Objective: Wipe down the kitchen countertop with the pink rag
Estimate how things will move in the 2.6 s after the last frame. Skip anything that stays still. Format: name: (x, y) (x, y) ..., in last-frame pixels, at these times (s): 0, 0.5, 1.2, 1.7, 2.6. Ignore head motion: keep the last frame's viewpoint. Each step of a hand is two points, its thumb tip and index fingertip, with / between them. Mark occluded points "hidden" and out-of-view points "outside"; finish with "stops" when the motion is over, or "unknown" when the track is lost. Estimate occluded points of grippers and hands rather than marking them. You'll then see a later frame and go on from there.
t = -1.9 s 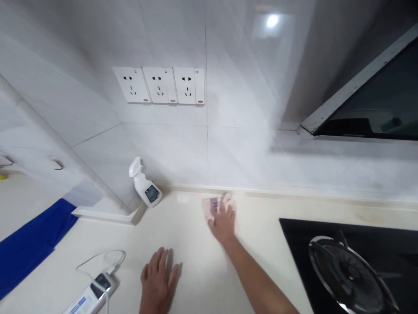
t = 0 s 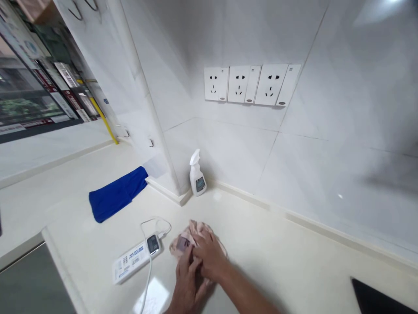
pink rag: (189, 242) (265, 219) (231, 266) (275, 278) (318, 292)
left hand: (204, 278)/(198, 256) outside/(178, 284) (171, 311)/(176, 284) (175, 306)/(178, 283) (174, 302)/(177, 278)
right hand: (191, 266)/(185, 251) (260, 226)/(261, 217) (234, 287)/(237, 270) (260, 305)/(268, 287) outside/(310, 307)

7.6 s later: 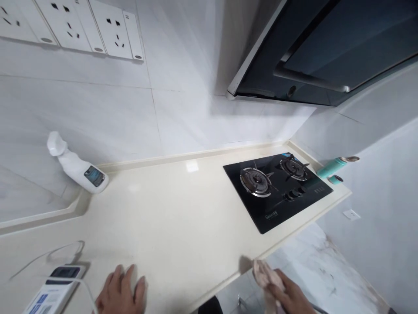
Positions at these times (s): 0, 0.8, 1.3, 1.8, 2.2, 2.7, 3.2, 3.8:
pink rag: (268, 281) (259, 230) (233, 214) (177, 196) (138, 231) outside (182, 221) (179, 254)
left hand: (139, 282)/(133, 271) (138, 282)/(133, 271) (137, 286)/(134, 274) (137, 302)/(132, 287) outside outside outside outside
right hand: (271, 282)/(266, 270) (255, 240)/(260, 232) (223, 213)/(232, 201) (158, 201)/(156, 193) (102, 261)/(102, 249) outside (170, 228)/(166, 219) (156, 272)/(155, 255)

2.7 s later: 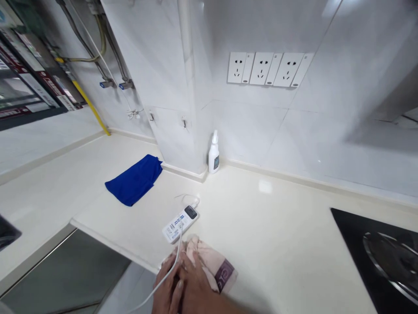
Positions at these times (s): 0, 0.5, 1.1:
pink rag: (208, 264) (265, 228) (256, 255)
left hand: (178, 281)/(179, 260) (202, 273)/(205, 256) (200, 268)/(203, 256)
right hand: (173, 299)/(161, 272) (253, 226)/(250, 216) (235, 252)/(236, 238)

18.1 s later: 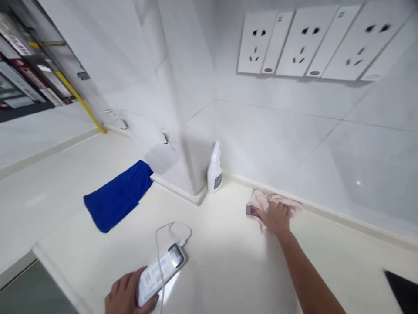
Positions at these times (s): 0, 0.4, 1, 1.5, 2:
pink rag: (269, 208) (228, 204) (204, 265) outside (265, 236)
white power bank with cable: (160, 273) (157, 284) outside (137, 289) (154, 285)
left hand: (148, 293)/(145, 272) (145, 306)/(142, 285) outside outside/(120, 295) (142, 312)/(138, 288)
right hand: (257, 210)/(270, 204) (223, 211)/(227, 203) unknown

